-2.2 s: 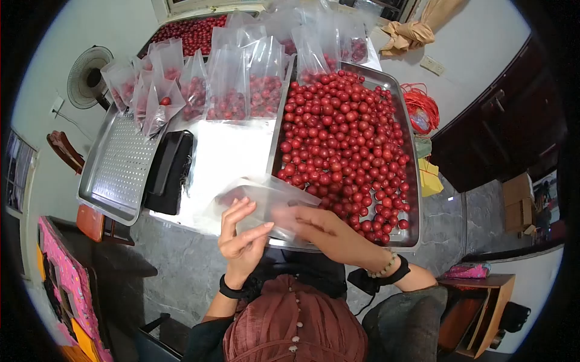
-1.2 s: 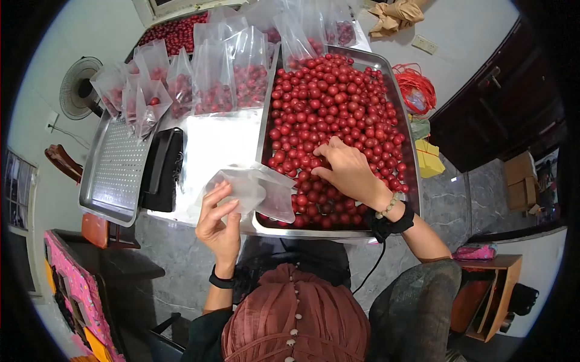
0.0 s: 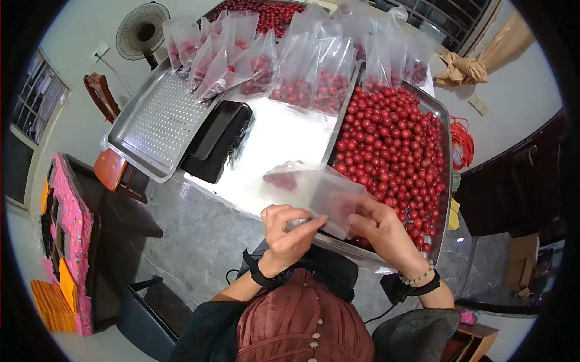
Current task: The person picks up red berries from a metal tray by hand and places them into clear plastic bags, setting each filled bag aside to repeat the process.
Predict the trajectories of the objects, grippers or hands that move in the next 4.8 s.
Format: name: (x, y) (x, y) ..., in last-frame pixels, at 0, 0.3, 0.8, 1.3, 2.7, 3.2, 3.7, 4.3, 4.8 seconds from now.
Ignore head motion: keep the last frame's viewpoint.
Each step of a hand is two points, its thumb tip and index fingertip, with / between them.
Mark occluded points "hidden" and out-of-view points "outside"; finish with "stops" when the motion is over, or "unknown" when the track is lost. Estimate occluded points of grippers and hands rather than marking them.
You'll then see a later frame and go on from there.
clear plastic bag: (311, 195) (312, 195) (312, 198) (314, 199) (300, 189) (308, 195) (310, 194) (315, 194) (323, 203)
red berry: (346, 211) (319, 197) hidden hidden hidden hidden hidden hidden hidden
red berry: hidden hidden hidden hidden hidden hidden (374, 166) (357, 213) (338, 209)
left hand: (313, 222)/(323, 219) (311, 229)/(322, 222) (312, 225)/(318, 223) (309, 221)/(311, 208) (272, 186)/(270, 171) (278, 192)/(281, 180) (282, 194)/(286, 181) (291, 204)/(291, 188) (317, 224)/(321, 213)
right hand: (350, 219)/(339, 203) (324, 204)/(314, 195) (305, 204)/(293, 192) (348, 242)/(338, 221) (408, 188)/(405, 182) (379, 169)/(379, 161) (379, 174)/(379, 160) (362, 228)/(354, 205) (343, 222)/(336, 202)

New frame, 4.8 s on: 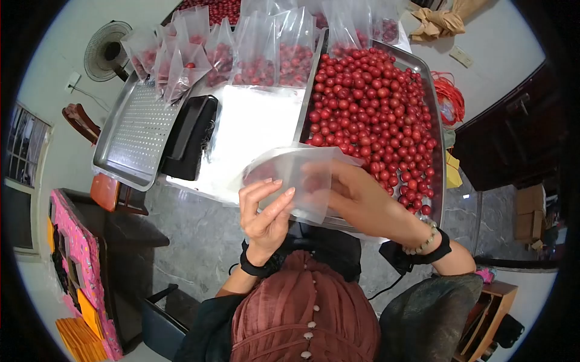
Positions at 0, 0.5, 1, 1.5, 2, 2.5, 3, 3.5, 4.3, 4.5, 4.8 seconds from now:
clear plastic bag: (295, 179) (297, 177) (288, 175) (274, 171) (271, 171) (271, 172) (270, 172) (273, 175) (287, 184) (291, 186) (289, 180)
red berry: hidden hidden hidden hidden hidden hidden (319, 143) (333, 147) (305, 190) (290, 181) hidden
left hand: (294, 202)/(293, 190) (290, 202)/(290, 194) (274, 192)/(274, 181) (240, 177)/(242, 161) (241, 174)/(240, 160) (238, 175)/(238, 160) (237, 174)/(239, 159) (244, 177)/(241, 164) (293, 206)/(293, 200) (290, 209)/(291, 203) (283, 200)/(284, 193)
right hand: (318, 197)/(308, 176) (281, 179)/(271, 176) (321, 203)/(306, 191) (367, 156)/(359, 149) (331, 147)/(327, 130) (332, 161)/(321, 148) (326, 149)/(323, 136) (337, 159)/(335, 143) (317, 200)/(302, 182) (292, 190)/(283, 175) (283, 188)/(265, 170)

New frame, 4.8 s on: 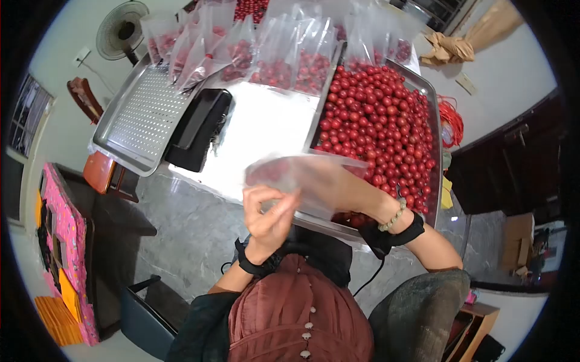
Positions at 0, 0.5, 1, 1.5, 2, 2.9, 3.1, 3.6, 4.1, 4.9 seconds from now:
clear plastic bag: (301, 182) (291, 152) (279, 144) (271, 139) (269, 141) (284, 174) (281, 176) (289, 182) (280, 184) (276, 184)
red berry: hidden hidden hidden hidden hidden (347, 163) (324, 193) (333, 195) (286, 189) hidden
left hand: (292, 201)/(296, 194) (256, 163)/(253, 149) (242, 156)/(242, 143) (240, 151)/(239, 141) (241, 153)/(239, 144) (261, 179)/(258, 169) (268, 184)/(264, 181) (278, 202)/(274, 203) (285, 207)/(281, 208) (269, 196)/(265, 195)
right hand: (298, 188)/(282, 169) (371, 171)/(357, 168) (349, 168)/(345, 166) (358, 158)/(356, 155) (334, 148)/(334, 145) (348, 173)/(345, 151) (332, 206)/(322, 178) (339, 209)/(332, 184) (289, 198)/(279, 184) (339, 192)/(312, 186)

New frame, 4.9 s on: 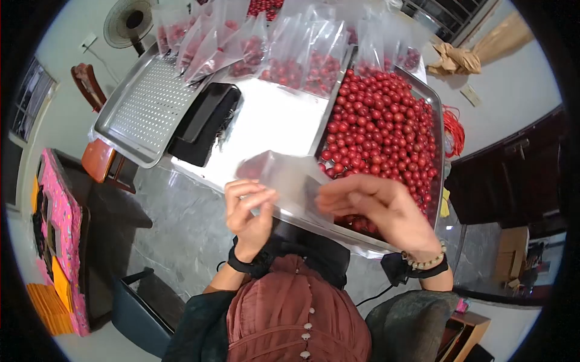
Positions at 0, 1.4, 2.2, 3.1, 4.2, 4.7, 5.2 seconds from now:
clear plastic bag: (285, 184) (282, 177) (301, 184) (308, 188) (305, 185) stops
left hand: (276, 196)/(273, 195) (256, 179)/(251, 176) (292, 204)/(289, 203) (304, 210)/(302, 211) (286, 198)/(280, 193) (288, 197)/(280, 193) unknown
right hand: (350, 196)/(324, 189) (341, 158)/(346, 151) (351, 210)/(345, 187) (298, 201)/(283, 188) (364, 163)/(359, 154) (353, 167)/(351, 159) (340, 173)/(338, 163)

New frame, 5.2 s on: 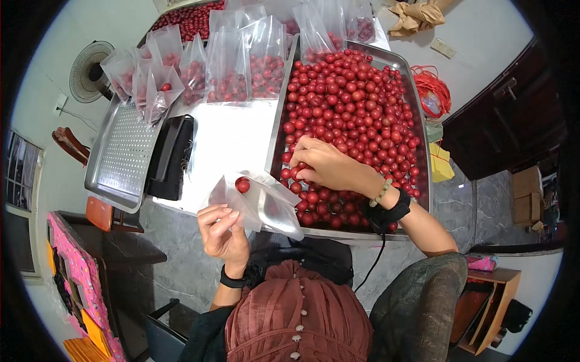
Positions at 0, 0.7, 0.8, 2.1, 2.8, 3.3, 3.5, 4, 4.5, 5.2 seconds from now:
right hand: (300, 175)/(296, 165) (322, 152)/(323, 149) (315, 159)/(318, 154) (299, 224)/(287, 205) (241, 210)/(230, 204) (301, 224)/(280, 214) (338, 171)/(323, 166) (304, 144)/(301, 136) (305, 142)/(307, 134) (298, 174)/(302, 166)

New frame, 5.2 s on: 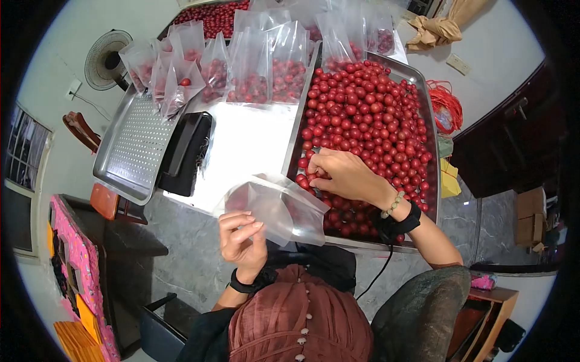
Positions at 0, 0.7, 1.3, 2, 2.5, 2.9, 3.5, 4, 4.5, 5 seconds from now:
clear plastic bag: (275, 208) (274, 210) (267, 210) (270, 211) (264, 212) (256, 208) (250, 214) (266, 212) (277, 204) (276, 205)
red berry: hidden hidden (327, 222) (293, 231) hidden hidden hidden hidden hidden hidden
left hand: (264, 222)/(259, 224) (271, 228)/(265, 232) (271, 227)/(265, 228) (273, 234)/(267, 234) (266, 232)/(262, 233) (254, 224)/(250, 223) (224, 218)/(220, 216) (244, 222)/(242, 223) (255, 220)/(253, 219) (255, 219)/(252, 218)
right hand: (314, 181)/(319, 173) (301, 167)/(305, 157) (332, 234)/(318, 209) (297, 241)/(285, 222) (249, 217)/(239, 205) (278, 228)/(262, 209) (300, 218)/(285, 199) (305, 195)/(294, 186) (339, 155)/(334, 151) (326, 157)/(321, 148)

